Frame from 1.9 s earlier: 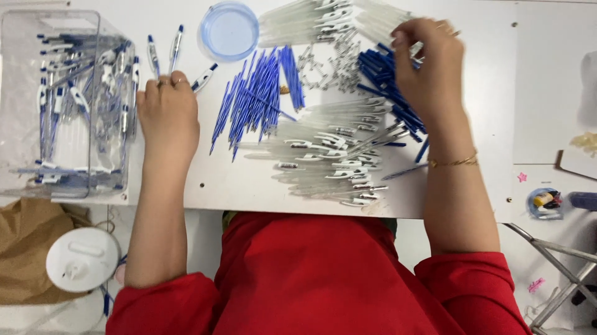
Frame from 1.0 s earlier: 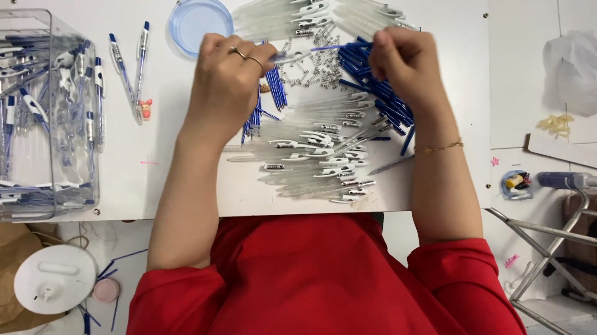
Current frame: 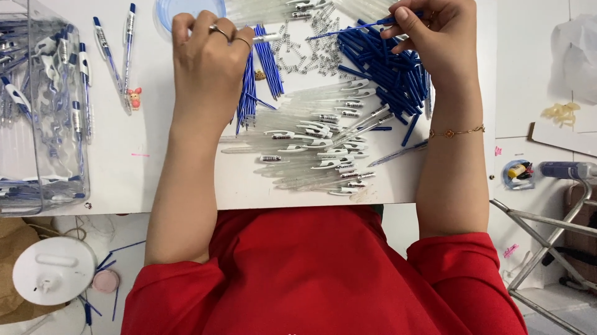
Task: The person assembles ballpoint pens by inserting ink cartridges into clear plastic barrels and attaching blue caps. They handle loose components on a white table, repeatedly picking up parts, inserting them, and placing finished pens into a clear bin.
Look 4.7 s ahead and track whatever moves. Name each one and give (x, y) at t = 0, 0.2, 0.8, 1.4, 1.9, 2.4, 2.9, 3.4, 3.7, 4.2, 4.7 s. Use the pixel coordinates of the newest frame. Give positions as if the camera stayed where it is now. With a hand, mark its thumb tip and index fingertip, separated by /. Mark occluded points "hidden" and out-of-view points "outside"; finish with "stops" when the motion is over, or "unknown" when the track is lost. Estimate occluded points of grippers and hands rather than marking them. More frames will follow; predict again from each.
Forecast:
clear pen barrel with white clip: (257, 39) (247, 33) hidden hidden hidden hidden hidden hidden hidden hidden hidden
dark blue pen cap tube: (396, 19) (395, 21) (408, 9) (406, 18) (390, 23) (376, 55) (370, 54) hidden hidden hidden hidden
thin blue ink cartridge: (343, 31) (344, 35) (363, 18) (359, 31) (347, 40) (335, 58) (330, 61) hidden hidden hidden hidden
left hand: (219, 40)/(242, 36) (242, 40)/(245, 31) (314, 123)/(313, 114) (313, 96)/(306, 98) (304, 57)/(308, 49) (296, 53)/(300, 58) (316, 73)/(315, 52) (221, 55)/(214, 71) (219, 64)/(212, 74) (236, 74)/(233, 73) (277, 89)/(269, 76)
right hand: (395, 8)/(392, 12) (397, 7)/(395, 11) outside outside/(409, 5) (390, 8)/(385, 16) (365, 52)/(367, 58) (355, 53)/(355, 54) (360, 60)/(352, 62) (356, 68)/(340, 72) (376, 49)/(377, 39) (347, 106)/(333, 80)

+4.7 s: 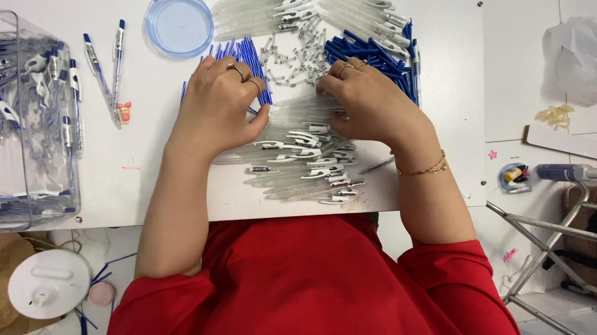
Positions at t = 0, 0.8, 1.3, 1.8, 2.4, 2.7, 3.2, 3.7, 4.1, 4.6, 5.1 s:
clear pen barrel with white clip: hidden hidden (338, 82) (352, 4) outside hidden hidden hidden hidden hidden hidden
pile of clear pen barrels: (298, 154) (298, 154) (298, 154) (298, 154) (298, 154) (298, 154) (307, 160) (314, 157) (313, 145) stops
left hand: (265, 103)/(257, 90) (264, 97)/(255, 92) (261, 90)/(248, 96) (261, 90)/(250, 99) (273, 99)/(257, 88) (297, 190)/(285, 121) (301, 196)/(296, 141) (317, 195)/(303, 137) (322, 184)/(303, 129) stops
right hand: (336, 118)/(322, 92) (344, 103)/(340, 102) (349, 73)/(346, 74) (377, 12)/(373, 13) (372, 8)/(378, 9) (336, 79)/(340, 76) (324, 118)/(322, 104) (321, 207)/(334, 132) (323, 192)/(329, 125) (366, 133)/(358, 123) (357, 135)/(359, 129)

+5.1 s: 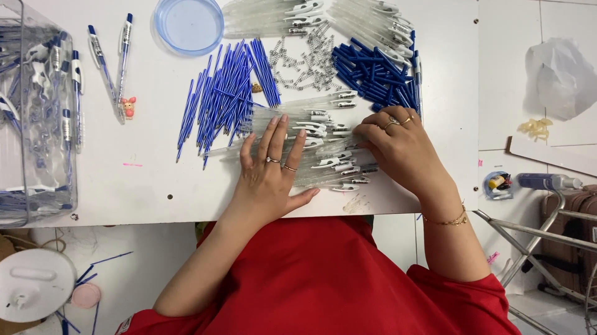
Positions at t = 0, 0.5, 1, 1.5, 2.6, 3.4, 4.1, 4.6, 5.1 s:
clear pen barrel with white clip: (345, 140) (359, 83) outside outside hidden hidden hidden hidden hidden
clear pen barrel with white clip: hidden hidden hidden hidden (306, 110) (317, 108) (378, 8) (374, 6) outside
right hand: (358, 139)/(360, 133) (370, 79)/(363, 77) (293, 4)/outside (286, 14)/outside (331, 116)/(325, 103) (340, 112)/(343, 110) (404, 23)/(407, 31) (390, 26)/(389, 11) (398, 2)/(397, 7)

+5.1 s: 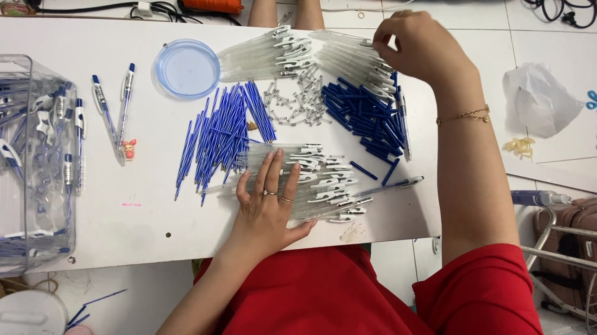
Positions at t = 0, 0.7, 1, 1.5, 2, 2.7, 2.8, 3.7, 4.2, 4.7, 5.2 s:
small metal spring: (334, 142) (331, 142) (330, 142) (308, 100) hidden hidden hidden hidden hidden hidden hidden
clear pen barrel with white clip: hidden hidden hidden hidden hidden hidden hidden (214, 128) (267, 128) (257, 119) (250, 113)
left hand: (318, 219)/(296, 165) (317, 217)/(295, 163) (316, 217)/(296, 163) (317, 218)/(296, 163) (286, 227)/(250, 172) (26, 172)/outside outside (230, 122)/(231, 129) (286, 123)/(287, 120) (263, 105)/(278, 109) (256, 102)/(274, 103)
right hand: (379, 43)/(378, 46) (343, 147)/(343, 146) (338, 140)/(342, 142) (325, 95)/(329, 103) (298, 125)/(295, 121) (298, 139)/(296, 134) (296, 142)/(295, 134) (314, 109)/(297, 119) (311, 93)/(330, 130) (320, 87)/(353, 107) (294, 121)/(289, 113)

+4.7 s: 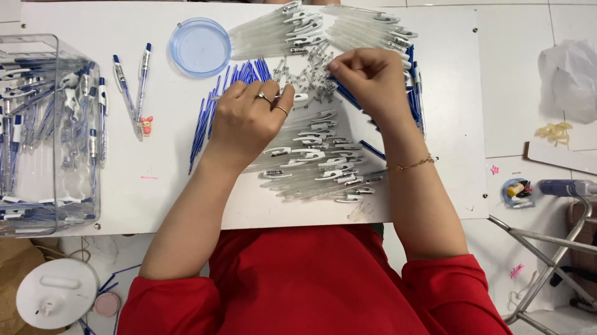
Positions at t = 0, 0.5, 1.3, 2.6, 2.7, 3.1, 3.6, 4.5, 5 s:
clear pen barrel with white clip: (266, 98) (259, 93) (255, 85) (235, 77) (217, 64) (245, 76) (318, 86) hidden hidden
thin blue ink cartridge: hidden hidden (314, 83) (305, 98) (282, 119) hidden hidden (278, 113) (278, 113)
left hand: (273, 84)/(287, 88) (266, 82)/(283, 82) (260, 77)/(283, 75) (249, 76)/(242, 50) (229, 60)/(221, 43) (247, 79)/(247, 50) (297, 106)/(300, 72) (117, 85)/(96, 68) (32, 137)/(31, 144)
right hand: (330, 65)/(364, 85) (304, 100)/(299, 93) (353, 84)/(334, 82) (330, 89)/(327, 86) (302, 105)/(298, 104) (288, 89)/(284, 66) (336, 86)/(339, 90) (314, 122)/(318, 124) (331, 103)/(333, 107)

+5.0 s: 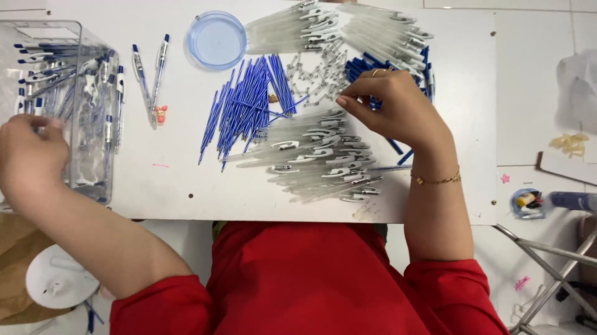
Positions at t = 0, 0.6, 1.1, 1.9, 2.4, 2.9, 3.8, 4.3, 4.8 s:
clear pen with blue cap: hidden hidden (9, 76) (303, 87) (283, 76) (277, 72) (266, 77) (231, 51) (266, 84)
clear pen barrel with white clip: hidden hidden outside (310, 87) hidden hidden hidden hidden hidden
dark blue pen cap tube: hidden hidden outside (392, 56) (429, 43) hidden hidden hidden hidden
thin blue ink cartridge: hidden hidden hidden hidden (365, 57) (357, 49) (336, 62) hidden hidden
left hand: (52, 121)/(51, 128) (105, 138)/(86, 146) outside (290, 101)/(293, 105) (260, 88)/(264, 78) (254, 87)/(259, 75) (245, 86)/(249, 78) (211, 71)/(216, 67) (242, 89)/(246, 80)
right hand: (341, 101)/(343, 105) (341, 104)/(345, 108) (342, 92)/(347, 98) (413, 33)/(414, 83) (451, 17)/(443, 58) (413, 42)/(441, 66) (379, 51)/(381, 54) (359, 71)/(356, 73) (300, 108)/(332, 109)

